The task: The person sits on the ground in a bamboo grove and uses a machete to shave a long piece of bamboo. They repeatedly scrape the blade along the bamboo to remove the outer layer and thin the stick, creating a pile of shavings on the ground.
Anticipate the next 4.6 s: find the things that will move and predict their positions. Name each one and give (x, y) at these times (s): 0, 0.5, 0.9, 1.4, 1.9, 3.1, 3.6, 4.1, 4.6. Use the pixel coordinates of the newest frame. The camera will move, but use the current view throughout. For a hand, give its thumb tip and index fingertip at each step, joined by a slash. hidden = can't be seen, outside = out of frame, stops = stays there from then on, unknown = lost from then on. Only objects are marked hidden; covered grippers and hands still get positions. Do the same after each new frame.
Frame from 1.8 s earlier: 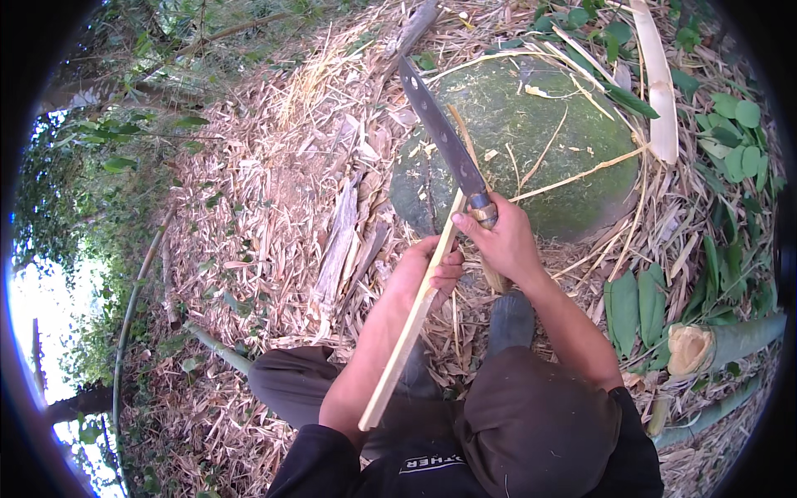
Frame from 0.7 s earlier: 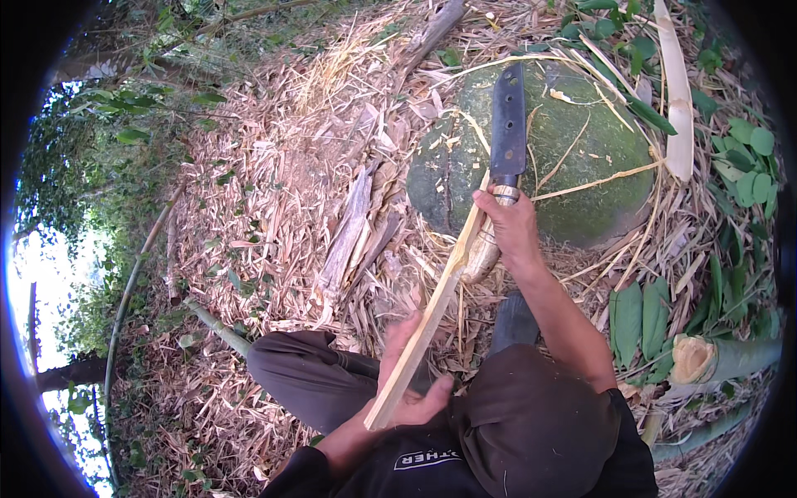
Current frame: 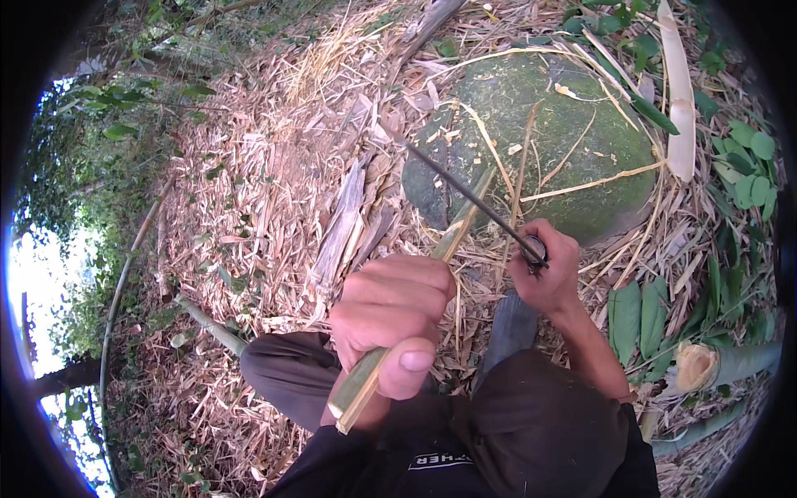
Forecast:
machete with perforated blade: (479, 205) (535, 183) (590, 235) (455, 208) (427, 224) (481, 183) (483, 177) (481, 180) (476, 182)
split bamboo strip: (433, 261) (410, 260) (413, 258) (427, 254) (436, 270) (423, 245) (422, 248) (357, 280) (364, 302)
left hand: (428, 364)/(412, 348) (399, 349)/(382, 340) (422, 346)/(389, 333) (389, 345)/(375, 337) (407, 365)/(385, 352) (346, 336)/(341, 335) (348, 336)/(344, 338) (326, 306)/(367, 321) (356, 322)/(388, 328)
right hand: (516, 254)/(522, 239) (515, 266)/(525, 254) (512, 264)/(522, 254) (499, 259)/(511, 251) (493, 258)/(507, 245) (516, 232)/(529, 223) (518, 226)/(530, 220) (510, 236)/(518, 235) (511, 242)/(516, 243)

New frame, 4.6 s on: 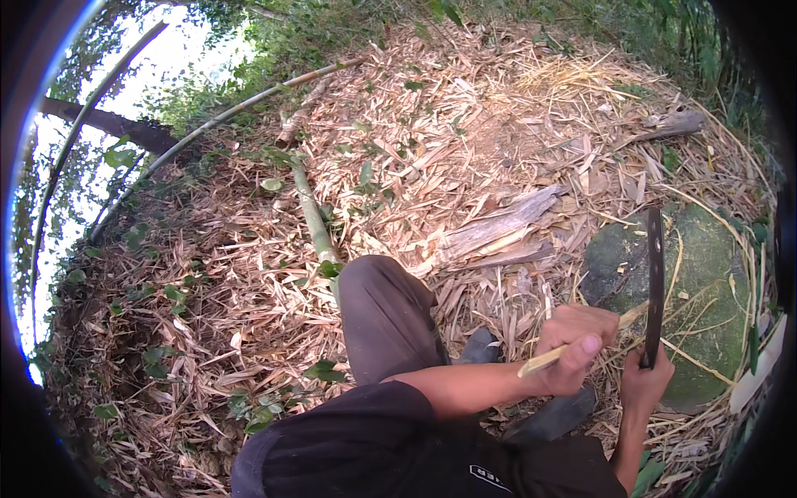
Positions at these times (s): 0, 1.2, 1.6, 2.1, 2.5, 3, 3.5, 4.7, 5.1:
machete with perforated blade: (655, 296) (653, 319) (633, 292) (618, 299) (654, 288) (645, 286) (652, 300) (601, 290) (643, 290)
split bamboo strip: (598, 331) (635, 346) (620, 316) (619, 316) (628, 315) (620, 302) (624, 304) (623, 283) (636, 291)
left hand: (599, 345)/(579, 359) (593, 402)/(561, 393) (556, 314)/(537, 343) (556, 304)/(537, 336) (562, 310)/(539, 338) (552, 273)/(534, 314) (556, 280)/(545, 311) (574, 244)/(557, 249) (593, 256)/(575, 264)
right hand: (639, 356)/(642, 360) (637, 357)/(644, 356) (627, 351)/(632, 351) (624, 349)/(632, 348) (635, 343)/(641, 346) (635, 343)/(642, 346) (642, 351)/(645, 357) (619, 341)/(624, 343) (629, 343)/(633, 345)

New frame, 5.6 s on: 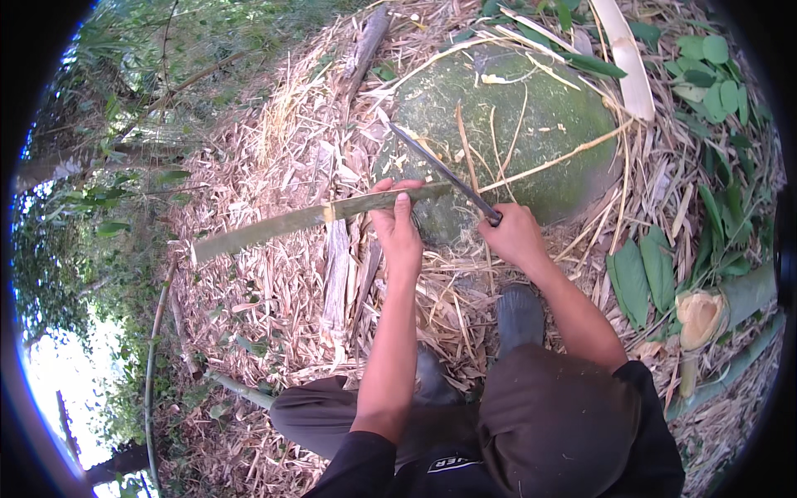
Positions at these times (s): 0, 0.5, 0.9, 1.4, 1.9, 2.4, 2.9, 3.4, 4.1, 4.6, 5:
machete with perforated blade: (455, 181) (462, 175) (463, 173) (468, 173) (472, 172) (470, 172) (471, 170) (472, 173) (419, 184) (317, 216) (322, 224)
split bamboo strip: (329, 212) (379, 226) (359, 230) (343, 254) (336, 270) (321, 271) (308, 244) (293, 245) (279, 249) (280, 264) (285, 274)
left hand: (402, 192)/(389, 175) (368, 247)/(373, 224) (331, 289)/(356, 263) (314, 298)/(329, 284) (306, 291)/(315, 278) (278, 294)/(284, 283) (271, 262)/(277, 248) (214, 264)/(228, 248) (190, 274)/(241, 279) (221, 269)/(262, 281) (225, 282)/(266, 290)
right hand: (486, 223)/(494, 223) (490, 219)/(499, 220) (492, 217)/(500, 219) (494, 214)/(504, 221) (497, 213)/(505, 221) (495, 214)/(504, 220) (494, 214)/(504, 220) (495, 214)/(503, 221) (453, 235)/(461, 237) (359, 266)/(377, 259) (371, 274)/(390, 273)

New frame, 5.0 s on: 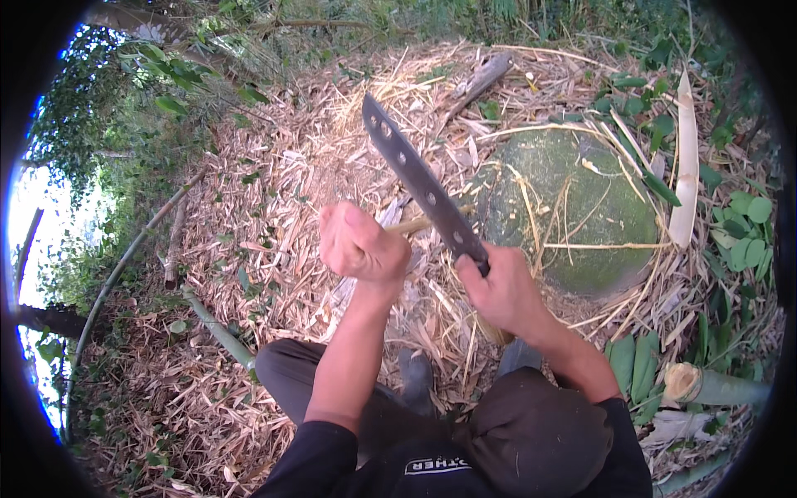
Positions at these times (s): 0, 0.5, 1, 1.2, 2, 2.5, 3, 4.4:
machete with perforated blade: (438, 205) (415, 239) (435, 213) (384, 272) (435, 210) (437, 202) (482, 218) (489, 228)
split bamboo strip: (408, 227) (412, 237) (421, 245) (429, 249) (435, 251) (420, 241) (467, 263) (457, 274)
left hand: (349, 204)/(373, 233) (354, 225)/(378, 247) (353, 253)/(382, 263) (348, 266)/(383, 270) (361, 269)/(390, 283) (329, 245)/(366, 260) (315, 318)/(366, 315) (329, 335)/(373, 342)
right hand: (463, 263)/(471, 271) (460, 283)/(472, 276) (458, 272)/(473, 269) (448, 287)/(465, 276) (463, 260)/(479, 255) (468, 246)/(482, 244) (509, 272)/(525, 268) (523, 273)/(537, 269)

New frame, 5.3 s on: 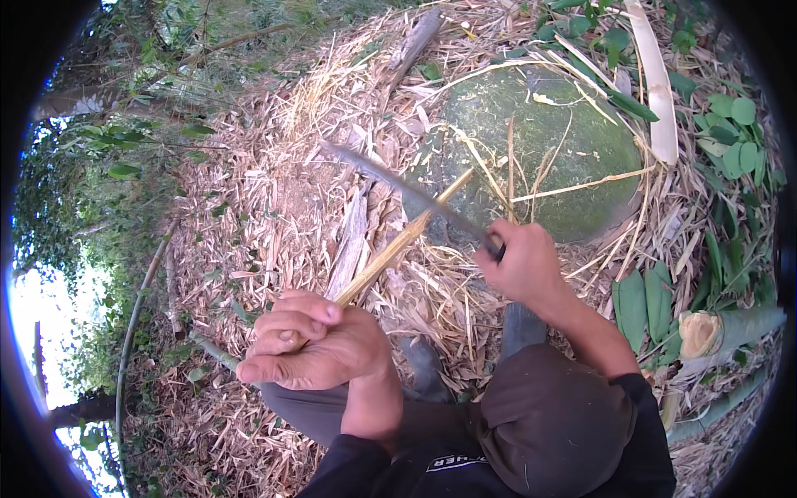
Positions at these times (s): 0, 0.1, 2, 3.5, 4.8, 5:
machete with perforated blade: (433, 205) (409, 233) (527, 332) (421, 149) (460, 126) (459, 132)
split bamboo strip: (384, 259) (381, 261) (464, 289) (334, 212) (378, 221) (395, 216)
left hand: (240, 383)/(290, 346) (243, 386)/(297, 352) (521, 398)/(501, 372) (236, 171)/(310, 187) (281, 129)/(331, 141) (297, 106)/(342, 124)
right hand: (481, 255)/(495, 248) (469, 275)/(483, 261) (543, 327)/(553, 314) (452, 221)/(465, 250) (477, 184)/(478, 183) (473, 175)/(482, 175)

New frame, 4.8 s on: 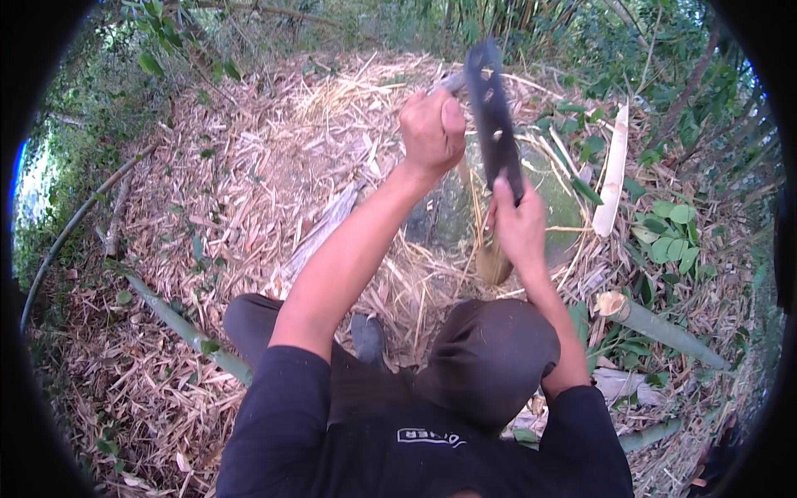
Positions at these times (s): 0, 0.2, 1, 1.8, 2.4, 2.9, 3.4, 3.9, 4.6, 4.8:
machete with perforated blade: (499, 149) (492, 155) (485, 159) (479, 160) (463, 164) (442, 170) (467, 189) (459, 170) (429, 172) (460, 169)
split bamboo strip: (462, 168) (474, 168) (464, 172) (460, 172) (440, 153) (426, 159) (443, 167) (428, 151) (449, 165) (451, 173)
left hand: (453, 101)/(451, 122) (469, 98)/(463, 117) (451, 101)/(446, 125) (444, 100)/(441, 121) (401, 110)/(409, 133) (360, 130)/(372, 148) (390, 135)/(399, 157) (360, 113)/(376, 122) (394, 143)/(400, 162) (409, 163)/(409, 175)
right hand: (498, 181)/(494, 184) (491, 180)/(493, 184) (486, 187)/(484, 197) (481, 191)/(485, 201) (476, 193)/(476, 189) (468, 204)/(465, 193) (482, 215)/(481, 206) (472, 205)/(470, 191) (459, 212)/(454, 186) (478, 207)/(475, 193)

